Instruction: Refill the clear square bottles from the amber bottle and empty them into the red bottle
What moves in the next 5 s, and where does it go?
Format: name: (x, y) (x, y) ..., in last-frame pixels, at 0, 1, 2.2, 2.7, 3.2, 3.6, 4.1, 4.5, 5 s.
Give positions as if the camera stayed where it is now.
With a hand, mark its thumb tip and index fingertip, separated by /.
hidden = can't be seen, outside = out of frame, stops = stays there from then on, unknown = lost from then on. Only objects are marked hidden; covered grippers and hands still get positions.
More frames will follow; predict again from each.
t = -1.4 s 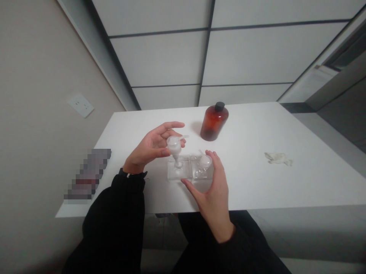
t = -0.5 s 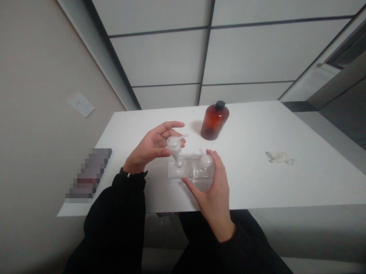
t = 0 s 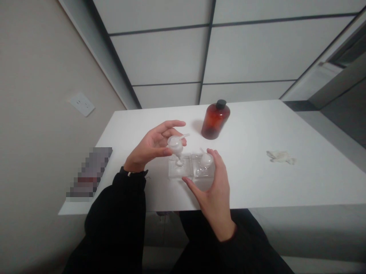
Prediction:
white pump head: (176, 146) (163, 119) (166, 140) stops
white pump head: (206, 159) (206, 159) (206, 159) (206, 159) (206, 159) (205, 158) (215, 153) (216, 152) (220, 150)
left hand: (174, 153)/(184, 124) (168, 125)/(161, 104) (174, 146)/(174, 133) (93, 151)/(90, 130) (91, 151)/(87, 135) (167, 155)/(165, 139) (149, 129)/(150, 124) stops
right hand: (184, 175)/(210, 149) (185, 174)/(210, 150) (183, 178)/(214, 149) (194, 179)/(216, 153) (208, 178)/(222, 152) (206, 165)/(217, 139) (210, 161)/(222, 126) (210, 160)/(226, 119) (211, 157)/(227, 117)

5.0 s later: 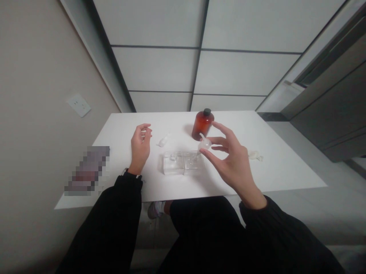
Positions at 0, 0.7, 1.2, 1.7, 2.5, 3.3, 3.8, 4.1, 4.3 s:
white pump head: (205, 145) (205, 144) (205, 145) (218, 140) (214, 144) (178, 139) stops
left hand: (150, 130)/(150, 126) (150, 130)/(151, 127) (150, 130)/(151, 127) (150, 131)/(151, 128) (150, 132)/(152, 129) (151, 135)/(154, 131) stops
right hand: (198, 149)/(210, 121) (199, 148)/(208, 125) (199, 149)/(207, 127) (211, 144)/(227, 125) (207, 147)/(219, 129) (176, 144)/(176, 138) (179, 126)/(192, 139) (223, 117)/(223, 130) (203, 123)/(214, 112)

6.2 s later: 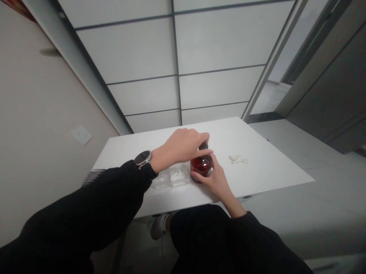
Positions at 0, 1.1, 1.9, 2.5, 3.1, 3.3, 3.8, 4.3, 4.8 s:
amber bottle: (201, 165) (208, 168) (203, 177) (187, 176) (186, 182) stops
black bottle cap: (203, 146) (185, 148) stops
clear square bottle: (162, 178) (162, 178) (159, 170) (157, 165) (155, 175) (152, 177) (156, 173) stops
clear square bottle: (180, 175) (180, 175) (176, 167) (175, 160) stops
left hand: (210, 150)/(201, 146) (182, 147)/(184, 140) (172, 177)/(173, 159) (161, 172)/(152, 145) (157, 183)/(152, 167) (154, 184)/(151, 166) (159, 185)/(157, 165) (161, 180)/(164, 171) (161, 183)/(169, 161)
right hand: (192, 171)/(201, 153) (196, 173)/(209, 157) (192, 185)/(204, 164) (176, 187)/(184, 166) (177, 194)/(186, 170) (178, 195)/(185, 171) (178, 196)/(184, 165) (177, 197)/(185, 162) (177, 197)/(186, 162)

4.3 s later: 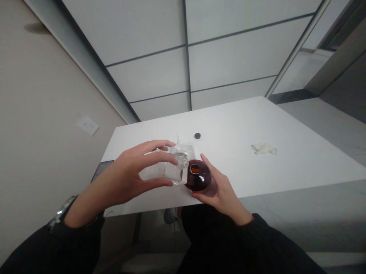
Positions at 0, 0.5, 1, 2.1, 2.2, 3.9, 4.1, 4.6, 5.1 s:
clear square bottle: (169, 168) (169, 169) (170, 168) (171, 169) (172, 168) (176, 171) stops
left hand: (173, 180)/(176, 167) (173, 182)/(182, 156) (174, 179)/(185, 164) (174, 177)/(186, 167) (175, 177)/(187, 166) (182, 177)/(190, 168) unknown

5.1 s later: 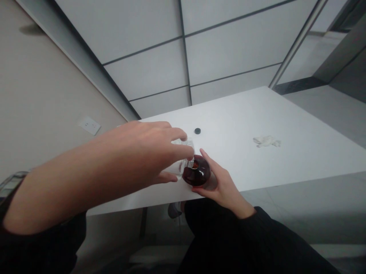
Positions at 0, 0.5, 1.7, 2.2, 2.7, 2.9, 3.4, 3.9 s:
clear square bottle: (176, 166) (179, 167) (184, 170) (186, 170) (187, 169) (187, 170) (190, 171) hidden
left hand: (177, 171)/(188, 163) (177, 170)/(187, 163) (176, 164)/(184, 169) (178, 170)/(187, 159) (178, 170)/(190, 160) (174, 169)/(185, 160) (180, 171)/(183, 162) (189, 158)/(184, 166)

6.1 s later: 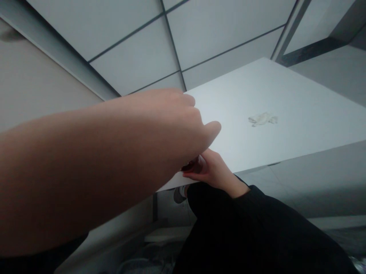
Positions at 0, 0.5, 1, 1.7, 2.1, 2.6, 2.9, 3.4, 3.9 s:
amber bottle: (194, 165) (188, 158) (186, 158) (186, 158) (186, 158) (186, 157) (186, 156) (191, 155) (193, 152)
clear square bottle: hidden (175, 154) (160, 151) (163, 153) (163, 153) (156, 151) (155, 151) (146, 152) (143, 150)
right hand: (181, 175)/(182, 143) (182, 174)/(183, 138) (182, 174)/(182, 141) (182, 174)/(182, 140) (182, 174)/(182, 141) (182, 174)/(182, 141) (182, 174)/(183, 140) (184, 169)/(187, 139) (184, 166)/(191, 137)

